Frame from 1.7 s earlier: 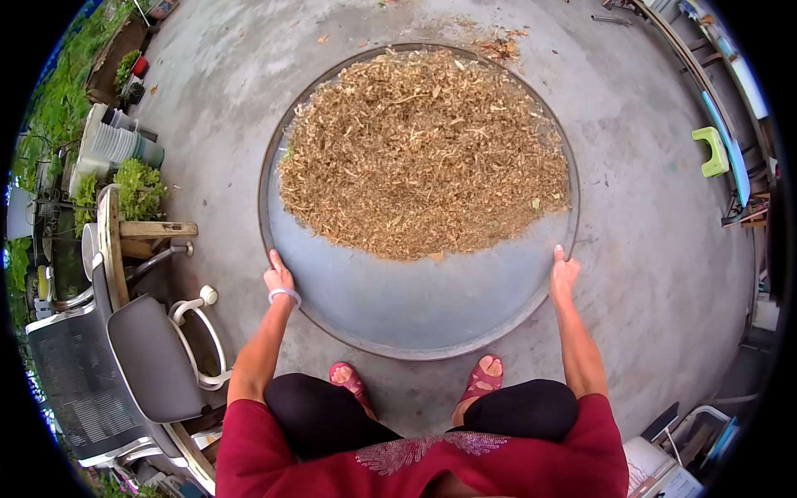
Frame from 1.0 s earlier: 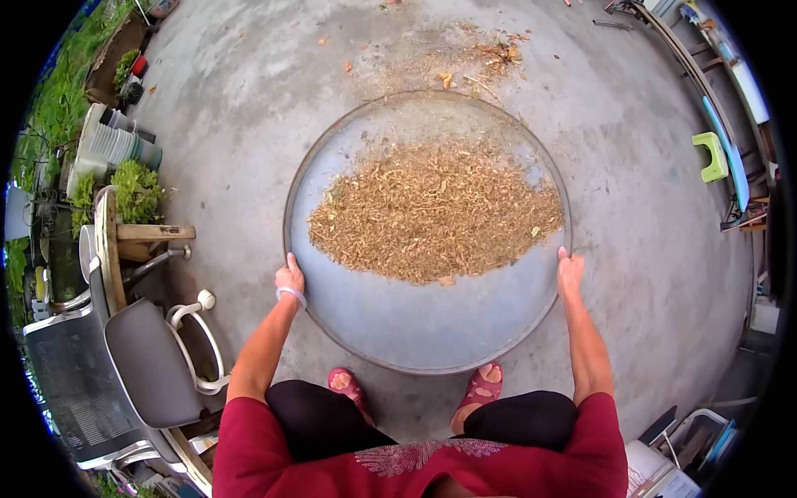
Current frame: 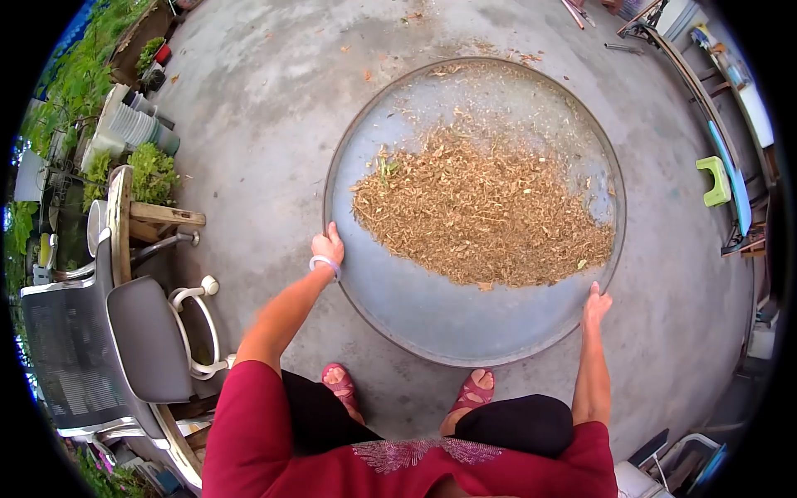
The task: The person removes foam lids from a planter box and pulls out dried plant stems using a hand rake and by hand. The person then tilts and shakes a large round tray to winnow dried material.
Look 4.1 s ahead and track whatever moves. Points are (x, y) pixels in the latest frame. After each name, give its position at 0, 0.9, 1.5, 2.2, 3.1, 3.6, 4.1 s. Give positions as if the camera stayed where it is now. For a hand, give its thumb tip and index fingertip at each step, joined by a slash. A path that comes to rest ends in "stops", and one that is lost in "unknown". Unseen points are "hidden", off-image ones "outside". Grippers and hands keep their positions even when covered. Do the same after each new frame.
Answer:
large round metal winnowing tray: (476, 212) (497, 245) (499, 242) (475, 246) (465, 262) (466, 188) (462, 208)
pile of dried brown plant material: (478, 214) (500, 247) (502, 249) (481, 245) (468, 183) (473, 128) (465, 140)
left hand: (333, 224)/(333, 241) (359, 246)/(355, 265) (353, 259)/(354, 278) (323, 264)/(321, 275) (318, 267)/(317, 280) (317, 242)/(320, 256) (315, 245)/(318, 257)
right hand: (596, 283)/(594, 295) (606, 285)/(603, 294) (606, 275)/(604, 287) (591, 261)/(591, 273) (590, 277)/(590, 282) (593, 249)/(596, 257) (592, 243)/(589, 254)

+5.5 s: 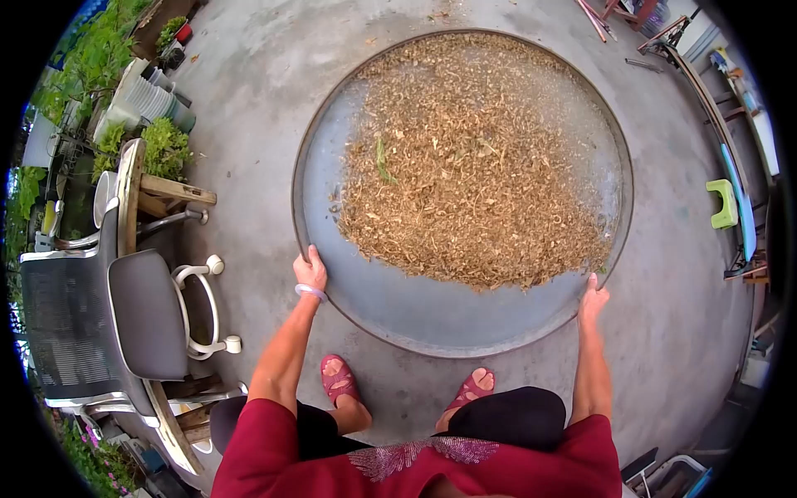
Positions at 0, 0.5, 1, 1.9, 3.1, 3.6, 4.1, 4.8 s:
large round metal winnowing tray: (462, 193) (463, 220) (468, 235) (469, 234) (477, 227) (495, 225) (472, 211) (445, 204)
pile of dried brown plant material: (468, 184) (466, 227) (473, 257) (480, 219) (475, 184) (495, 177) (491, 177) (462, 185)
left hand: (313, 242)/(315, 254) (314, 247)/(318, 257) (319, 247)/(321, 259) (317, 208)/(317, 224) (316, 252)/(320, 262) (348, 202)/(344, 219) (310, 215)/(310, 232) (297, 226)/(301, 240)
right hand: (592, 271)/(589, 285) (593, 280)/(590, 289) (596, 277)/(592, 291) (605, 245)/(603, 259) (608, 253)/(609, 272) (606, 296)/(601, 301) (606, 250)/(601, 264) (592, 240)/(588, 254)

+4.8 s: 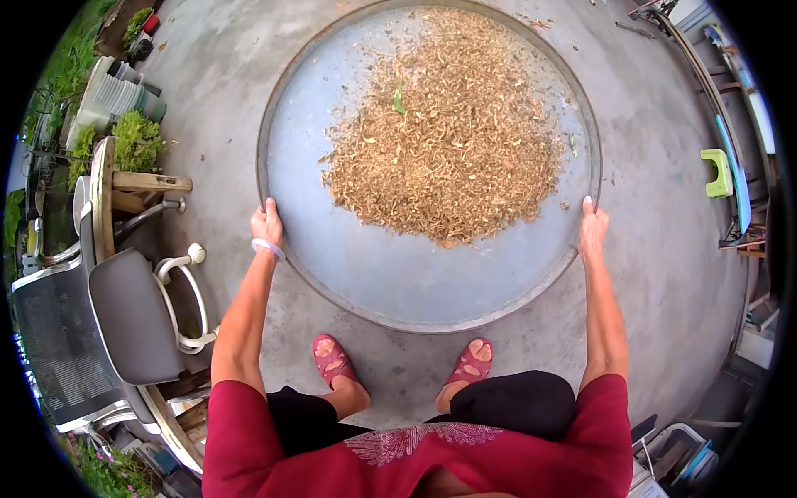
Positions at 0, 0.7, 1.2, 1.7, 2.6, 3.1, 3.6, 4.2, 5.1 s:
large round metal winnowing tray: (428, 164) (432, 168) (428, 206) (431, 231) (432, 234) (432, 234) (432, 234) (432, 234) (435, 228)
pile of dried brown plant material: (446, 143) (439, 183) (432, 230) (434, 257) (438, 259) (433, 230) (430, 224) (420, 203) (429, 202)
left hand: (271, 202)/(277, 216) (272, 204)/(278, 222) (281, 224)/(284, 239) (294, 249)/(296, 262) (379, 300)/(375, 240) (424, 214)/(417, 183) (402, 298)/(389, 239) (380, 220)/(378, 199) (311, 238)/(293, 246)
right hand: (588, 200)/(583, 215) (592, 204)/(590, 224) (572, 229)/(571, 247) (567, 250)/(565, 264) (494, 294)/(509, 230) (434, 211)/(440, 172) (485, 282)/(491, 226) (468, 206)/(480, 172) (564, 250)/(570, 257)

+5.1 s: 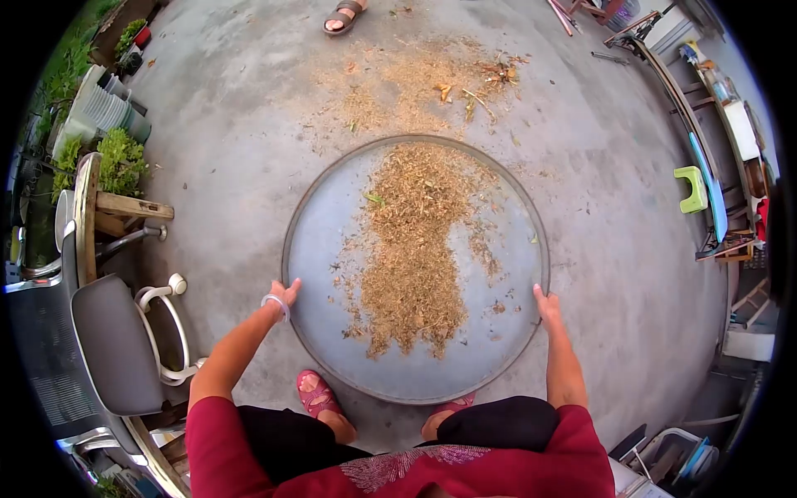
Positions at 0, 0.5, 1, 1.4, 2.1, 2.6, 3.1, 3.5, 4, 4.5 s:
large round metal winnowing tray: (416, 269) (407, 278) (407, 286) (414, 272) (451, 241) (457, 248) (455, 266) (454, 267) (454, 273) (447, 274)
pile of dried brown plant material: (415, 247) (406, 263) (406, 251) (419, 227) (473, 199) (482, 217) (481, 249) (481, 247) (484, 246) (466, 248)
left hand: (299, 278)/(280, 285) (271, 263)/(271, 275) (269, 275)/(264, 284) (268, 260)/(271, 283) (302, 228)/(302, 248) (312, 231)/(310, 250) (324, 238)/(317, 255) (323, 240)/(319, 258) (318, 243)/(314, 260) (318, 245)/(315, 259)
right hand: (537, 285)/(542, 291) (542, 286)/(543, 291) (545, 295)/(546, 299) (550, 298)/(549, 307) (578, 294)/(575, 307) (580, 300)/(576, 316) (576, 305)/(574, 318) (576, 305)/(577, 313) stops

